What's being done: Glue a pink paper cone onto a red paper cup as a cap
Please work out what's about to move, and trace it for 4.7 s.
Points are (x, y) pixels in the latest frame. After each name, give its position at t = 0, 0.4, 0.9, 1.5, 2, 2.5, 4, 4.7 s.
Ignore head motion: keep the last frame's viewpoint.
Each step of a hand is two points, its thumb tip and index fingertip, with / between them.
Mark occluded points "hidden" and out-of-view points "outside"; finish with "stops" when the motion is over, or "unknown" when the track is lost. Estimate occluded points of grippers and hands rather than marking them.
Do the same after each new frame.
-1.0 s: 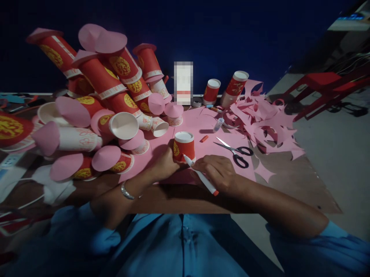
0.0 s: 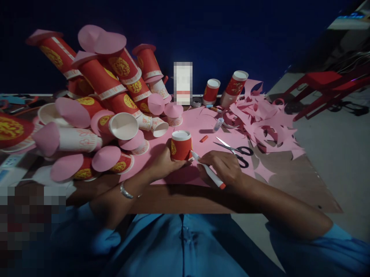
white marker with red end: (208, 170) (210, 169) (211, 170) (203, 173) (209, 168) (211, 168) (215, 160) (217, 140)
left hand: (192, 161)/(182, 147) (193, 161)/(184, 148) (192, 161)/(183, 147) (194, 165)/(181, 147) (193, 161)/(182, 147) (193, 161)/(182, 146) (193, 163)/(183, 147) (190, 170)/(181, 141)
right hand: (200, 163)/(198, 164) (203, 162)/(199, 164) (202, 164)/(199, 165) (197, 169)/(194, 168) (200, 162)/(198, 163) (202, 161)/(198, 163) (204, 161)/(200, 156) (194, 159)/(201, 137)

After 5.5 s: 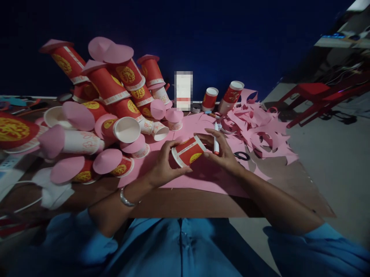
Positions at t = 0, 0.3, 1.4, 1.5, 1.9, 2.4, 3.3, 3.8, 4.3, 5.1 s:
red paper cup with gold emblem: (188, 152) (188, 153) (177, 144) (179, 147) (179, 150) stops
white marker with red end: (216, 139) (216, 138) (224, 137) (226, 137) (210, 137) (228, 139) (212, 188) (207, 167) (223, 147) (221, 141)
small red marker cap: (203, 144) (203, 144) (203, 144) (203, 144) (203, 144) (203, 139) (175, 157) (176, 160) (203, 136) (207, 132)
white and blue glue stick: (218, 130) (218, 130) (218, 130) (218, 130) (218, 130) (218, 130) (218, 130) (218, 130) (218, 130) (212, 99)
left hand: (190, 168)/(179, 143) (190, 171)/(180, 144) (186, 161)/(178, 141) (188, 162)/(177, 142) (184, 161)/(178, 137) (185, 169)/(173, 148) (175, 155)/(172, 153) (180, 163)/(176, 159) (181, 158)/(169, 137) unknown
right hand: (203, 155)/(205, 131) (202, 156)/(204, 131) (212, 141)/(210, 129) (212, 141)/(209, 129) (207, 143)/(200, 140) (209, 145)/(201, 139) (200, 185)/(191, 178) (196, 166)/(190, 162) (221, 149)/(215, 144) (213, 106)/(218, 100)

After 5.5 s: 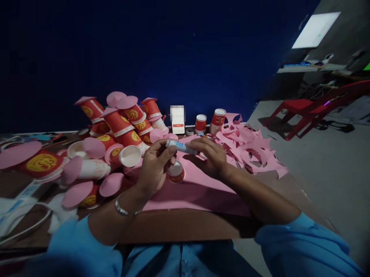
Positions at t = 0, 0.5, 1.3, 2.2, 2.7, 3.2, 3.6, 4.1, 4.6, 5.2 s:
white and blue glue stick: (182, 147) (182, 139) (189, 146) (187, 144) (186, 143) (186, 141) (200, 136) (196, 144) (191, 152) (191, 151)
left hand: (177, 147)/(173, 148) (182, 137)/(177, 138) (188, 145)/(182, 143) (186, 143)/(182, 142) (187, 144)/(182, 143) (187, 143)/(183, 140) (181, 170)/(171, 148) (185, 176)/(180, 161) stops
right hand: (185, 156)/(185, 147) (196, 139)/(193, 152) (200, 143)/(195, 153) (198, 143)/(193, 154) (196, 143)/(191, 154) (194, 145)/(193, 140) (206, 134)/(207, 132) (195, 140)/(197, 140) (183, 154)/(190, 155) (183, 153)/(191, 155)

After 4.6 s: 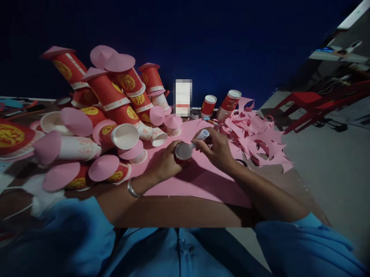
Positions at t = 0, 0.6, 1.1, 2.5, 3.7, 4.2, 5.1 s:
left hand: (188, 162)/(182, 144) (186, 162)/(182, 145) (185, 163)/(183, 145) (189, 165)/(185, 146) (189, 166)/(187, 146) (189, 166)/(190, 148) (190, 167)/(182, 141)

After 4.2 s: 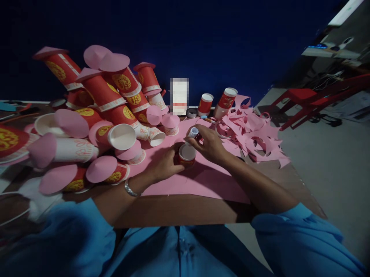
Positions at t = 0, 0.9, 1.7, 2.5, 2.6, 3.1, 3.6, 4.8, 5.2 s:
white and blue glue stick: (193, 135) (197, 133) (196, 134) (195, 136) (195, 135) hidden hidden (209, 116) (200, 137)
left hand: (188, 165)/(188, 147) (188, 166)/(180, 141) (186, 166)/(184, 145) (186, 166)/(187, 148) (187, 167)/(187, 147) (189, 167)/(187, 147) (189, 167)/(187, 147) (188, 168)/(186, 145) (188, 167)/(186, 148)
right hand: (184, 137)/(188, 138) (188, 134)/(196, 137) (187, 135)/(196, 138) (187, 137)/(193, 139) (188, 135)/(193, 137) (190, 105)/(183, 84) (187, 114)/(183, 96) (204, 108)/(206, 102) (193, 133)/(199, 138)

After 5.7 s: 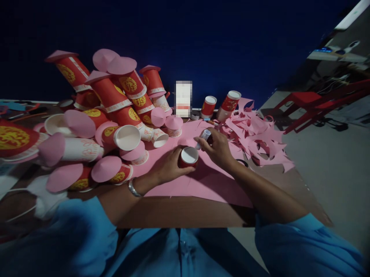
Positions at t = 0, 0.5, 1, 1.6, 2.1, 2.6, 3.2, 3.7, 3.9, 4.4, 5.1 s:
white and blue glue stick: (203, 138) (204, 138) (202, 137) (201, 137) (202, 137) (202, 137) (203, 135) (198, 136) (200, 135) (195, 138) (201, 133)
right hand: (194, 136)/(203, 142) (194, 136)/(203, 142) (191, 136)/(201, 141) (191, 137)/(200, 142) (191, 137)/(199, 141) (193, 136)/(199, 139) (192, 135)/(200, 139) (187, 136)/(197, 140) (188, 136)/(197, 140) (184, 142)/(191, 142) (191, 133)/(196, 133)

